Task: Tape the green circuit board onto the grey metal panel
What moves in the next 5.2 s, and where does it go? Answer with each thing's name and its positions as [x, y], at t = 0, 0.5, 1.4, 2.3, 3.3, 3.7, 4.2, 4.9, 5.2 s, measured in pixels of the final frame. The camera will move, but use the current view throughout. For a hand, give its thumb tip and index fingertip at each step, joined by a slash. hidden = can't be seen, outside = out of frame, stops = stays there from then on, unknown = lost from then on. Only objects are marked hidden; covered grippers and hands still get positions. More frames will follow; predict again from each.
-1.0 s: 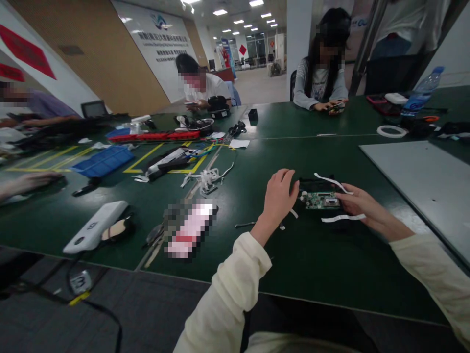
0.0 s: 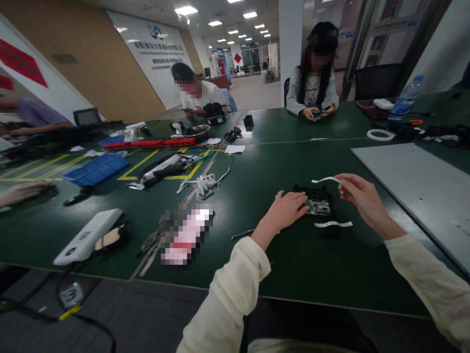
white tape strip: [328, 178] [281, 213] [280, 213] [282, 217] [280, 216] [261, 202] [264, 204] [260, 202] [257, 201]
white tape strip: [333, 224] [333, 224] [333, 224] [329, 221] [283, 208] [259, 193] [267, 197] [264, 194] [263, 193]
left hand: [308, 208]/[310, 198] [305, 208]/[308, 198] [307, 206]/[308, 197] [307, 206]/[308, 199] [301, 214]/[305, 200] [279, 190]/[279, 190] [280, 201]/[279, 198] [273, 201]/[275, 199] [275, 201]/[278, 200]
right hand: [339, 183]/[334, 180] [299, 222]/[287, 208] [295, 233]/[283, 212] [340, 223]/[342, 224] [291, 215]/[284, 210] [307, 206]/[300, 207] [304, 206]/[297, 204] [298, 216]/[292, 206] [295, 218]/[290, 210]

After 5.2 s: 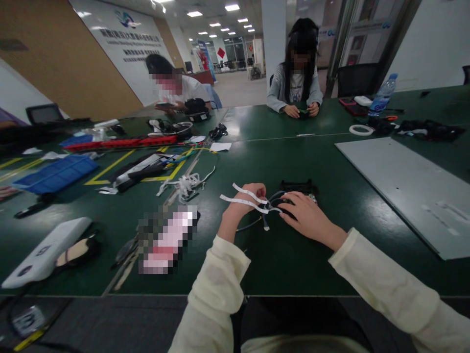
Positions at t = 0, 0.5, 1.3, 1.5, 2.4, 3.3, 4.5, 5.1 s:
green circuit board in black bracket with cables: [300, 197] [300, 197] [300, 197] [300, 197] [300, 197] [300, 197] [301, 200] [293, 180]
grey metal panel: [412, 184] [412, 184] [412, 184] [412, 184] [412, 184] [412, 184] hidden [373, 186]
white tape strip: [244, 201] [236, 199] [236, 201] [238, 201] [251, 200] [268, 220] [264, 210] [251, 202]
white tape strip: [249, 192] [239, 189] [236, 187] [236, 187] [248, 189] [276, 211] [271, 203] [256, 192]
white tape strip: [267, 207] [272, 201] [279, 189] [278, 187] [283, 185] [275, 196] [276, 196] [262, 183]
left hand: [263, 199]/[266, 198] [260, 191]/[264, 187] [272, 183]/[274, 174] [271, 179]/[270, 170] [285, 179]/[285, 182] [293, 202]/[298, 187] [297, 214]/[291, 181] [289, 197]/[281, 165]
right hand: [283, 216]/[278, 208] [288, 213]/[279, 207] [289, 199]/[283, 202] [288, 199]/[282, 202] [287, 197]/[283, 189] [280, 201]/[287, 213] unknown

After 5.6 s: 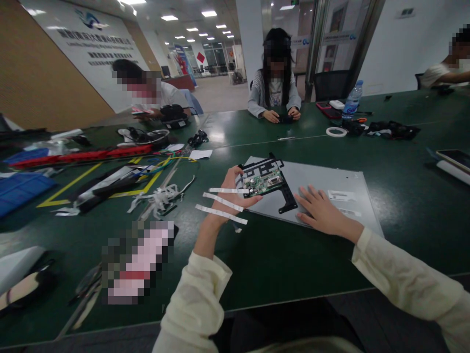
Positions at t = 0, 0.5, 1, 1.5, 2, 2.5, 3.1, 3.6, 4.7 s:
green circuit board in black bracket with cables: [264, 181] [265, 185] [272, 197] [276, 203] stops
grey metal panel: [305, 196] [279, 208] stops
white tape strip: [221, 214] [224, 215] [237, 216] [217, 217] [192, 248] [199, 264] [199, 262] [213, 254] [251, 214]
white tape strip: [223, 201] [228, 204] [243, 207] [220, 205] [200, 234] [207, 250] [206, 247] [218, 237] [255, 201]
white tape strip: [228, 190] [233, 193] [246, 198] [227, 196] [210, 224] [213, 237] [209, 234] [221, 223] [256, 191]
left hand: [259, 197]/[245, 173] [261, 200]/[248, 179] [270, 210]/[260, 191] [253, 201]/[239, 168] [233, 230]/[233, 207] [236, 241]/[234, 216] [231, 232]/[227, 214] [245, 219]/[241, 200] [267, 188]/[265, 179]
right hand: [299, 216]/[295, 197] [289, 229]/[279, 213] [307, 202]/[297, 199] [306, 204]/[297, 196] [296, 229]/[285, 210] [295, 230]/[286, 213] [294, 230]/[285, 213] [295, 228]/[286, 212] [270, 214]/[271, 218]

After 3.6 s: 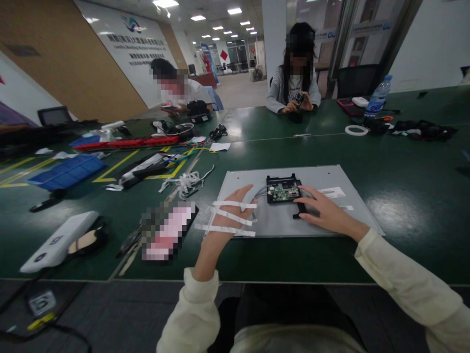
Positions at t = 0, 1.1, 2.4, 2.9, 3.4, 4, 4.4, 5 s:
white tape strip: [226, 229] [262, 201] [293, 177] [293, 180] [294, 182] stops
white tape strip: [231, 216] [266, 190] [270, 188] [274, 188] [275, 187] [274, 188] stops
white tape strip: [235, 204] [267, 181] [273, 180] [276, 182] [278, 181] [277, 182] stops
left hand: [256, 203]/[253, 186] [278, 178]/[277, 169] [281, 178]/[284, 168] [286, 182]/[289, 178] [286, 182]/[290, 178] [285, 182]/[289, 177] [287, 184]/[292, 180] [287, 185]/[294, 178]
right hand: [302, 217]/[295, 202] [280, 200]/[280, 205] [299, 181]/[299, 185] [300, 184]/[299, 181] [306, 190]/[304, 183] [308, 191]/[306, 192] stops

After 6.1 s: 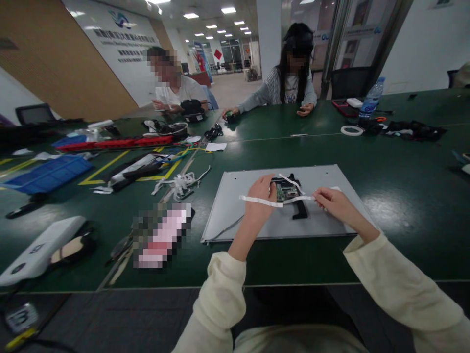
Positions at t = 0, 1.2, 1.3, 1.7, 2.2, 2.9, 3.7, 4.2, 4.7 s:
white tape strip: [261, 201] [298, 242] [297, 242] [292, 248] [289, 249] [282, 233] [255, 184] [249, 197] [247, 196]
left hand: [274, 185]/[278, 176] [305, 224]/[297, 206] [305, 224]/[296, 205] [301, 226]/[295, 204] [298, 227]/[294, 204] [308, 226]/[307, 202] [248, 215]/[252, 199] [244, 212]/[248, 196] [244, 213]/[252, 197]
right hand: [314, 194]/[317, 202] [313, 204]/[318, 202] [314, 203]/[318, 202] [314, 203]/[316, 203] [319, 213]/[315, 209] [309, 253]/[298, 249] [264, 195]/[258, 193] [257, 210]/[253, 208] [257, 214]/[251, 212]

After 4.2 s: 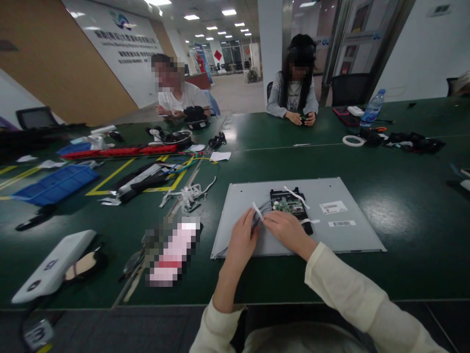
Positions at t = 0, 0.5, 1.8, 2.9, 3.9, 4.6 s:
green circuit board in black bracket with cables: [288, 205] [288, 205] [288, 205] [288, 205] [316, 191] [370, 185]
grey metal panel: [292, 215] [292, 215] [292, 215] [292, 215] [330, 204] [380, 200]
white tape strip: [297, 196] [297, 196] [297, 196] [297, 196] [327, 185] [385, 183]
white tape strip: [258, 212] [257, 211] [260, 218] [260, 218] [287, 187] [343, 171]
white tape strip: [310, 221] [310, 221] [310, 221] [310, 221] [327, 209] [372, 201]
left hand: [254, 228]/[258, 211] [254, 228]/[262, 212] [263, 225]/[258, 206] [254, 223]/[257, 213] [252, 224]/[255, 215] [255, 228]/[259, 223]
right hand: [268, 226]/[263, 223] [267, 229]/[260, 227] [274, 271]/[265, 249] [280, 266]/[268, 253] [293, 217]/[287, 198] [331, 188]/[334, 174]

